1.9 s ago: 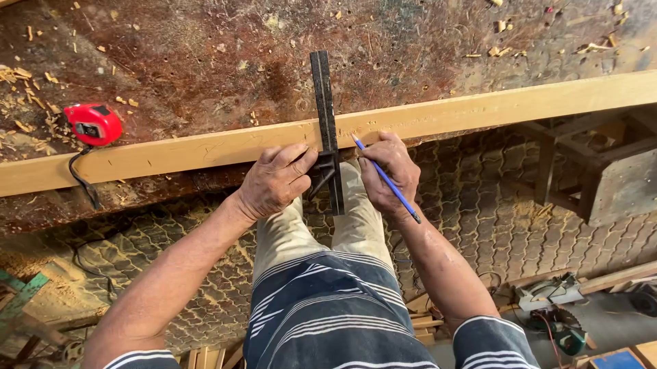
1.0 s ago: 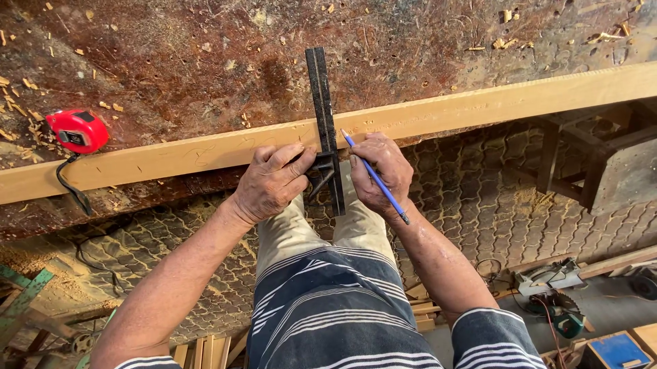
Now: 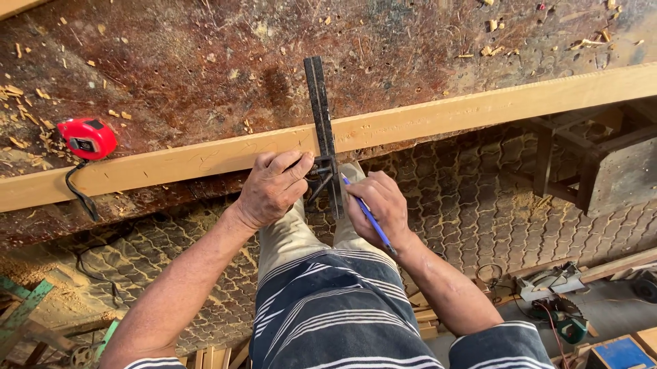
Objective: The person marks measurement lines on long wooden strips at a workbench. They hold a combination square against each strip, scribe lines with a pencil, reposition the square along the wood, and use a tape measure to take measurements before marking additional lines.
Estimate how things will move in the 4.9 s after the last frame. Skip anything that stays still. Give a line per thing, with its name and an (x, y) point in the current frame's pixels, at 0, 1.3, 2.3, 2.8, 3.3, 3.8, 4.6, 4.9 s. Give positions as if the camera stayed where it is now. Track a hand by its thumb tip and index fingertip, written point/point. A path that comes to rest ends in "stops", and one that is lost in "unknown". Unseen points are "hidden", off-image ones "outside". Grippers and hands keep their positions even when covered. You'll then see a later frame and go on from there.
black combination square: (324, 147) (289, 153) (291, 153) (345, 146) (362, 141) (361, 142) (256, 233) (63, 266)
blue pencil: (370, 215) (332, 187) (342, 216) (410, 183) (415, 176) (404, 165) (321, 255) (111, 195)
left hand: (302, 189)/(299, 185) (267, 195)/(264, 193) (270, 192)/(267, 191) (324, 186)/(321, 183) (338, 185)/(336, 180) (335, 184)/(335, 179) (232, 283)/(224, 282) (49, 306)/(43, 310)
right hand: (349, 195)/(348, 189) (314, 167)/(312, 161) (325, 203)/(322, 196) (389, 159)/(387, 158) (393, 150)/(393, 148) (384, 144)/(384, 136) (282, 234)/(280, 222) (96, 199)/(74, 172)

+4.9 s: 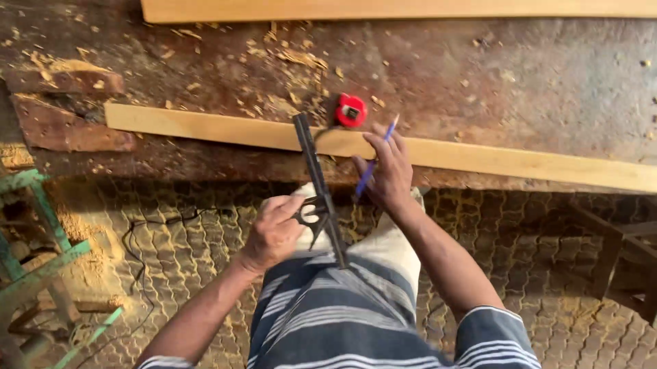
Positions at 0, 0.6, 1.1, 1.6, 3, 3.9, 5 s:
black combination square: (321, 197) (311, 155) (312, 156) (312, 154) (311, 153) (312, 153) (339, 155)
blue pencil: (377, 157) (420, 186) (347, 187) (340, 181) (333, 171) (338, 189) (356, 189)
left hand: (300, 223)/(296, 224) (288, 177)/(281, 174) (286, 171)/(282, 173) (286, 171)/(281, 171) (286, 169)/(280, 170) (287, 168)/(283, 169) (313, 174)/(311, 173)
right hand: (356, 158)/(368, 134) (409, 143)/(408, 124) (338, 166)/(336, 161) (330, 160)/(331, 154) (322, 152)/(323, 147) (328, 167)/(328, 161) (344, 171)/(344, 165)

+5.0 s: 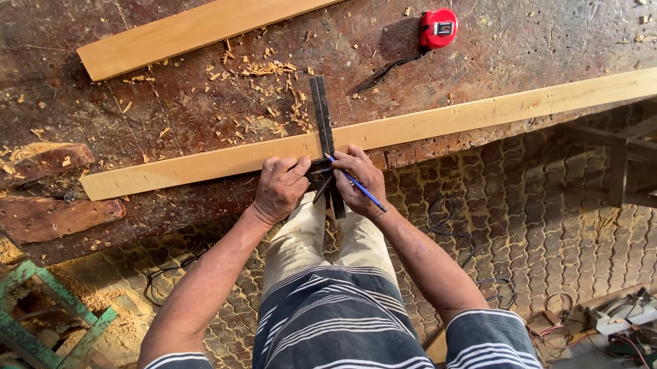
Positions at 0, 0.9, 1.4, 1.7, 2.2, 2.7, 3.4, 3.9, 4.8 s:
black combination square: (327, 154) (327, 153) (327, 153) (351, 146) (355, 147) (352, 146) (345, 144) (230, 189) (123, 204)
blue pencil: (356, 183) (353, 170) (367, 195) (390, 175) (383, 178) (387, 159) (383, 161) (329, 247) (192, 177)
long pencil-marked wooden strip: (380, 133) (380, 133) (380, 133) (380, 133) (380, 133) (380, 133) (380, 133) (380, 133) (277, 152)
left hand: (307, 181)/(304, 181) (306, 179)/(302, 182) (309, 177)/(303, 180) (331, 173)/(326, 172) (335, 172)/(333, 166) (332, 172)/(327, 171) (324, 171)/(319, 170) (216, 213)/(213, 218) (105, 232)/(101, 234)
right hand: (338, 169)/(336, 163) (340, 151)/(340, 146) (353, 182)/(351, 180) (373, 156)/(373, 149) (366, 166)/(363, 157) (371, 140)/(372, 134) (360, 144)/(360, 139) (312, 239)/(309, 227) (188, 177)/(171, 163)

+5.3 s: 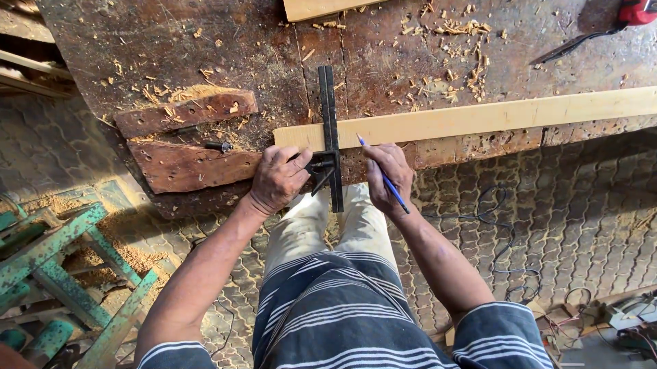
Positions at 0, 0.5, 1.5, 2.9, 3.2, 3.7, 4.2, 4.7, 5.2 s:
black combination square: (331, 148) (332, 147) (295, 150) (299, 149) (352, 144) (363, 145) (364, 143) (369, 143) (386, 151)
blue pencil: (385, 177) (371, 165) (344, 180) (354, 199) (407, 168) (407, 164) (407, 164) (399, 156) (459, 218)
left hand: (306, 176)/(303, 174) (308, 173)/(306, 170) (273, 173)/(270, 174) (279, 173)/(275, 175) (331, 167)/(326, 169) (339, 173)/(336, 171) (343, 168)/(337, 171) (347, 171)/(344, 169) (366, 176)/(362, 176)
right hand: (371, 161)/(367, 150) (358, 150)/(357, 144) (328, 167)/(325, 160) (337, 187)/(335, 181) (391, 149)/(391, 145) (392, 148)/(392, 143) (392, 147)/(392, 142) (385, 142)/(388, 134) (439, 212)/(435, 207)

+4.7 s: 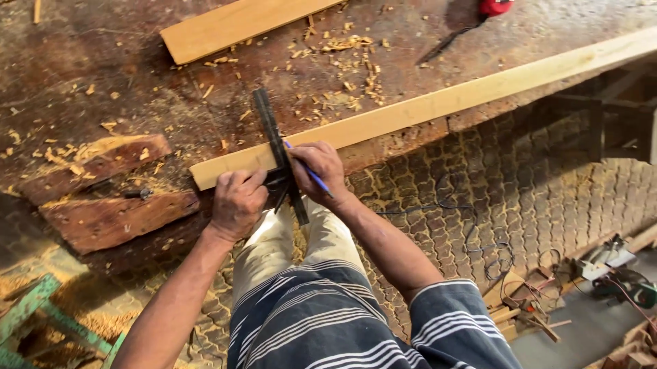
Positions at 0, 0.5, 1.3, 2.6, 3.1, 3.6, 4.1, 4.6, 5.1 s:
black combination square: (281, 163) (317, 184) (453, 113) (444, 104) (442, 104) (445, 107) (415, 117) (460, 107) (652, 36)
blue pencil: (309, 170) (389, 216) (455, 145) (443, 132) (436, 132) (428, 166) (464, 215) (450, 212) (525, 211)
left hand: (264, 194)/(262, 193) (285, 195)/(281, 196) (384, 156)/(379, 156) (384, 154)/(379, 158) (382, 155)/(377, 157) (381, 151)/(377, 155) (357, 158)/(354, 151) (399, 135)/(392, 131) (555, 68)/(549, 67)
right hand: (293, 159)/(292, 152) (369, 214)/(366, 210) (435, 129)/(438, 124) (424, 118)/(427, 112) (416, 120)/(419, 111) (416, 163)/(412, 166) (445, 209)/(440, 215) (442, 201)/(435, 204) (515, 200)/(509, 202)

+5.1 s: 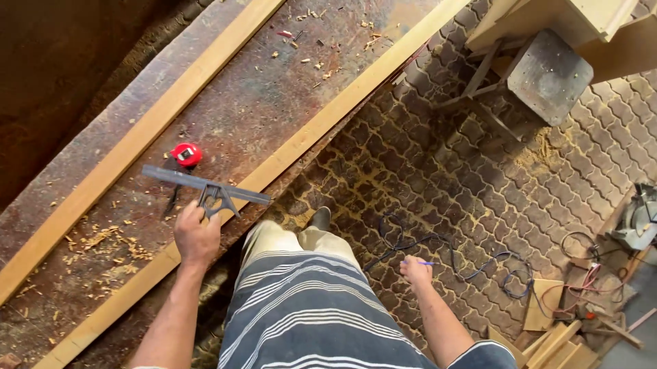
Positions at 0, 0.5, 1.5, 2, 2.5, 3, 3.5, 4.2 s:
black combination square: (208, 190) (251, 119) (241, 125) stops
blue pencil: (424, 263) (419, 221) (388, 98) (364, 124) (291, 147) (378, 154) (372, 124) (282, 201)
red tape measure: (186, 155) (186, 155) (186, 155) (186, 155) (186, 155) (186, 155) (188, 168) (264, 234)
long pencil-marked wooden strip: (293, 150) (293, 150) (270, 194) (227, 216) (153, 221) (102, 169) stops
left hand: (215, 213)/(208, 216) (271, 130)/(264, 132) (260, 211)/(259, 210) (228, 246)/(227, 240) (164, 283)/(164, 276) (213, 191)/(194, 197) (200, 159)/(193, 169) (279, 231)/(285, 237)
right hand: (407, 257)/(405, 259) (405, 213)/(400, 220) (392, 110)/(373, 95) (363, 133)/(350, 118) (296, 157)/(276, 144) (361, 157)/(369, 161) (356, 130)/(359, 128) (275, 218)/(277, 220)

